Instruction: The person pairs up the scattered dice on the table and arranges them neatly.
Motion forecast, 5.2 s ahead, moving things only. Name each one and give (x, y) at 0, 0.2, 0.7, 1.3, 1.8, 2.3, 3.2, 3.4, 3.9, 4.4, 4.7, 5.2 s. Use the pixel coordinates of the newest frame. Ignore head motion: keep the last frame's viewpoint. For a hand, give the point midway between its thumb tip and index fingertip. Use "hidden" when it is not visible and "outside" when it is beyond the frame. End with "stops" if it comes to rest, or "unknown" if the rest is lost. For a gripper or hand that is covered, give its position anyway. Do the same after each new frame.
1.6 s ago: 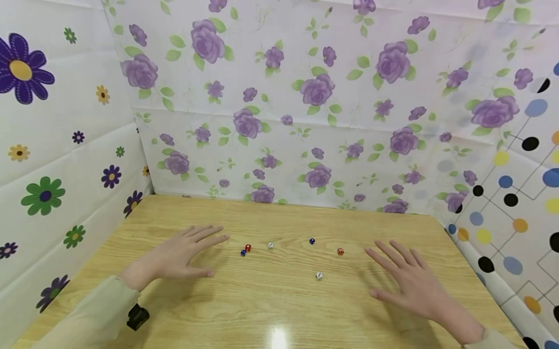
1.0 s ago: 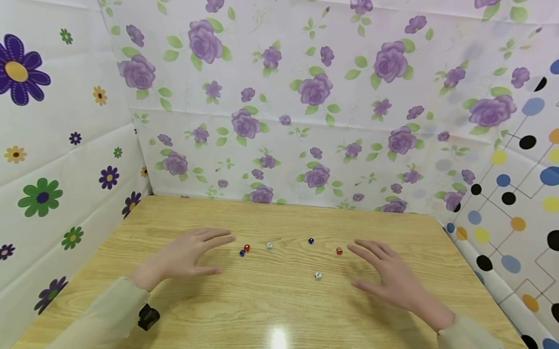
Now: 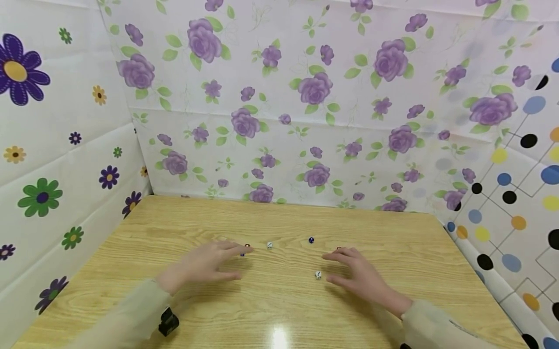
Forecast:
white die: (318, 274) (318, 274) (318, 274) (317, 275) (314, 279) (310, 286) (305, 300) (304, 301) (303, 303) (304, 300) stops
left hand: (245, 260) (252, 264) (260, 270) (266, 273) (274, 272) (281, 278) (294, 296) (295, 299) (297, 299) (297, 296) stops
right hand: (321, 265) (317, 265) (312, 270) (313, 273) (311, 278) (307, 286) (302, 298) (302, 300) (301, 301) (301, 299) stops

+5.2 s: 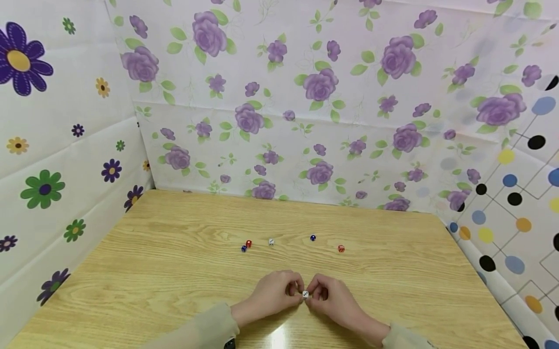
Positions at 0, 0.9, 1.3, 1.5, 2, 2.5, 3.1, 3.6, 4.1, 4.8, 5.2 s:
white die: (272, 242) (272, 242) (272, 242) (272, 242) (272, 242) (272, 242) (272, 242) (271, 243) (274, 249) (281, 272) (285, 283)
left hand: (299, 292) (299, 292) (299, 292) (298, 291) (274, 252) (265, 242) (268, 242) (268, 242) (270, 249) (277, 269) (280, 282)

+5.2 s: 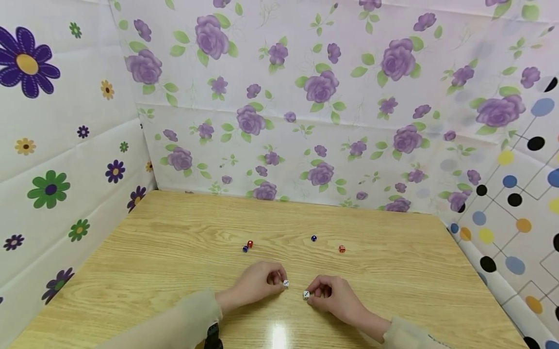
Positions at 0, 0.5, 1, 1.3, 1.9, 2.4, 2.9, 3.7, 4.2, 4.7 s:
white die: (286, 283) (291, 289) (294, 291) stops
left hand: (281, 282) (286, 287) (289, 290) (291, 290) stops

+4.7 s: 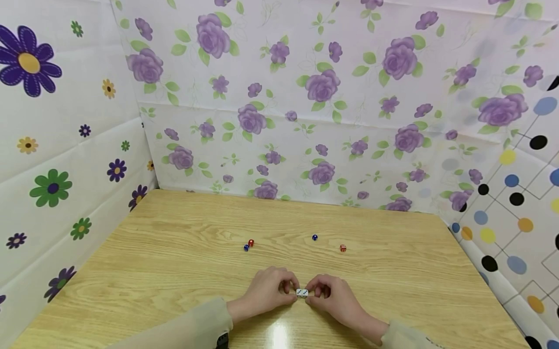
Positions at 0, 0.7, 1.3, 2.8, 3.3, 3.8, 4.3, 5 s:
red die: (342, 248) (342, 248) (342, 248) (338, 250) (331, 255) (323, 261) (316, 265) (308, 271)
right hand: (302, 292) (314, 273) (340, 236) (334, 250) (327, 254) (319, 261) (313, 265) (305, 270)

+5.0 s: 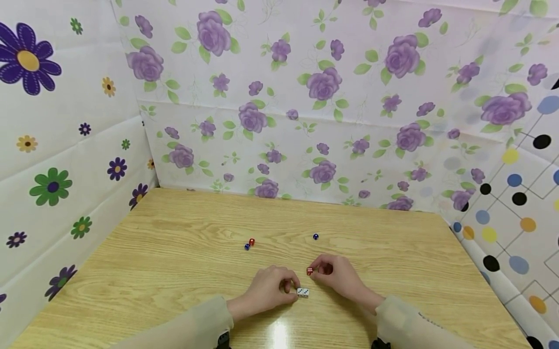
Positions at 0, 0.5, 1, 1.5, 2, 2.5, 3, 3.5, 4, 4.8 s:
left hand: (295, 290) (295, 290) (295, 290) (296, 290) (294, 290) (281, 269) (258, 240) (252, 241) (250, 242) (257, 242)

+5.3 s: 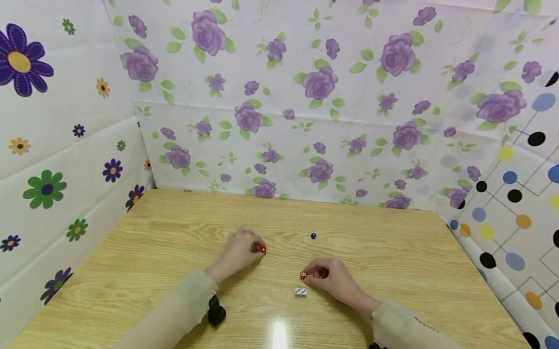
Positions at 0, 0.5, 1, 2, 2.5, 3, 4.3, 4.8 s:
red die: (263, 249) (269, 257) (277, 262) (287, 271) (291, 273) (295, 274) stops
left hand: (262, 251) (268, 257) (275, 262) (285, 271) (289, 272) (292, 274) stops

